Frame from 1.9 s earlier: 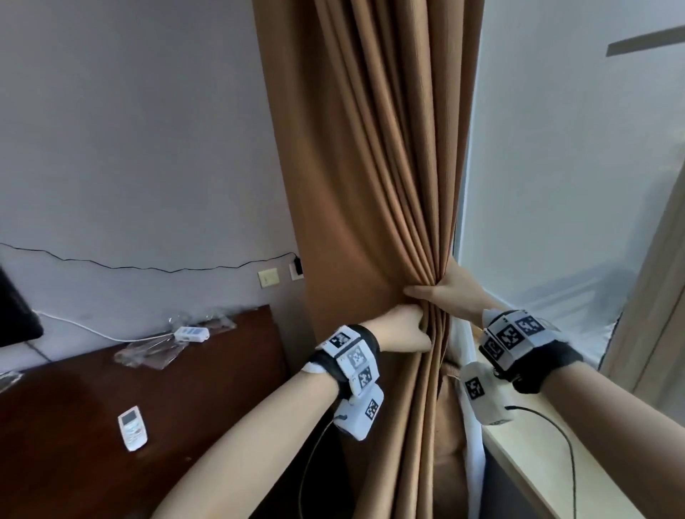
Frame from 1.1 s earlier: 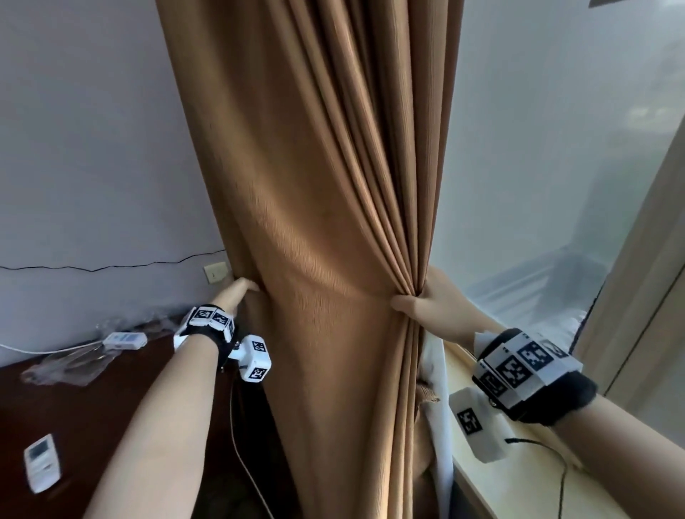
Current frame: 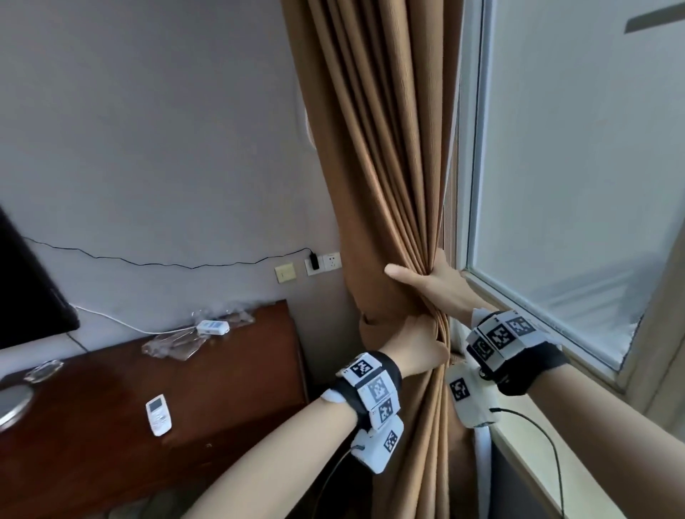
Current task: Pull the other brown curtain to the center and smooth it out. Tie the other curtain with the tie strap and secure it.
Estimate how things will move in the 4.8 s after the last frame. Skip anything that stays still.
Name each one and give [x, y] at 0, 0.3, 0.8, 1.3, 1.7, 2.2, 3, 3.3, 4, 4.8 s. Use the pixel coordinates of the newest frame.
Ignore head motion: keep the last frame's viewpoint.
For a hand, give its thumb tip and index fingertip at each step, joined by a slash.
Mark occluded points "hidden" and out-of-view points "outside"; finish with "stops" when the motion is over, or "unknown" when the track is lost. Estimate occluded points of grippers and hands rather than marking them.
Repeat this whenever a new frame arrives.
brown curtain: [394, 235] [401, 237] [404, 240] [403, 234] [404, 231] [404, 235] [384, 232] [371, 236] [389, 231] [397, 224]
brown fabric tie strap: hidden hidden hidden hidden hidden [364, 421] [318, 415] [330, 410] [383, 316] [385, 305]
left hand: [439, 349]/[440, 341] [383, 306]/[396, 300] [350, 287]/[355, 282] [418, 263]/[431, 276] [435, 253]/[417, 260] [423, 251]/[412, 261] [405, 259]/[401, 268] [388, 260]/[384, 269] [416, 256]/[407, 259] [373, 299]/[382, 284]
right hand: [389, 267]/[422, 252] [436, 286]/[433, 260] [442, 285]/[440, 255] [418, 292]/[422, 264] [412, 307]/[420, 258] [427, 376]/[429, 381] [368, 349]/[358, 341] [371, 338]/[388, 336] [384, 290]/[411, 253] [392, 285]/[401, 269]

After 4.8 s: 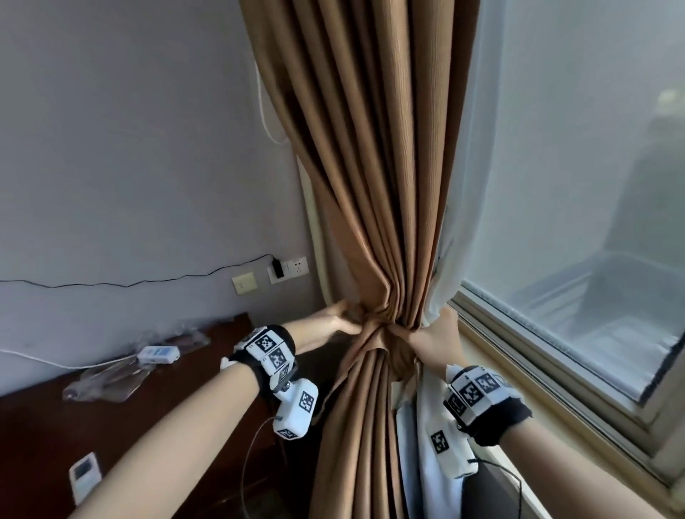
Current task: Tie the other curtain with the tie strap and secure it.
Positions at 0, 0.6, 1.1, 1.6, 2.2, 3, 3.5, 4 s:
brown curtain: [385, 241] [391, 251] [396, 245] [386, 249] [383, 248] [393, 255] stops
brown fabric tie strap: [372, 337] [380, 336] [387, 345] [379, 340] [379, 340] [396, 347] [394, 352] [406, 352]
left hand: [359, 335]/[368, 312] [336, 288]/[339, 291] [367, 281]/[376, 278] [377, 307]/[386, 286] [377, 299]/[380, 275] [381, 307]/[373, 310] [394, 354]/[415, 332] [408, 344]/[405, 342]
right hand: [386, 322]/[394, 300] [379, 325]/[404, 286] [375, 326]/[401, 286] [365, 319]/[410, 253] [374, 323]/[385, 269] [410, 328]/[421, 334] [412, 330]/[413, 337] [438, 343]/[454, 330]

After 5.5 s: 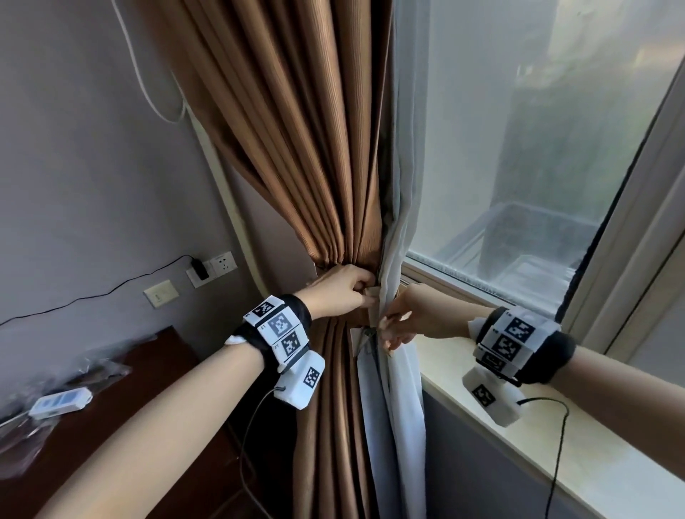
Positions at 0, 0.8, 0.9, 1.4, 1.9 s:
brown curtain: [340, 230] [334, 221] stops
brown fabric tie strap: [359, 317] [351, 315] [349, 316] [350, 313] [346, 307]
left hand: [379, 302]/[371, 299] [365, 303]/[355, 300] [353, 307]/[356, 303] [373, 292]/[360, 300] [364, 283]/[353, 292]
right hand: [384, 334]/[385, 334] [363, 304]/[374, 325] [361, 301]/[373, 326] [369, 325]/[388, 316] [354, 318]/[380, 309]

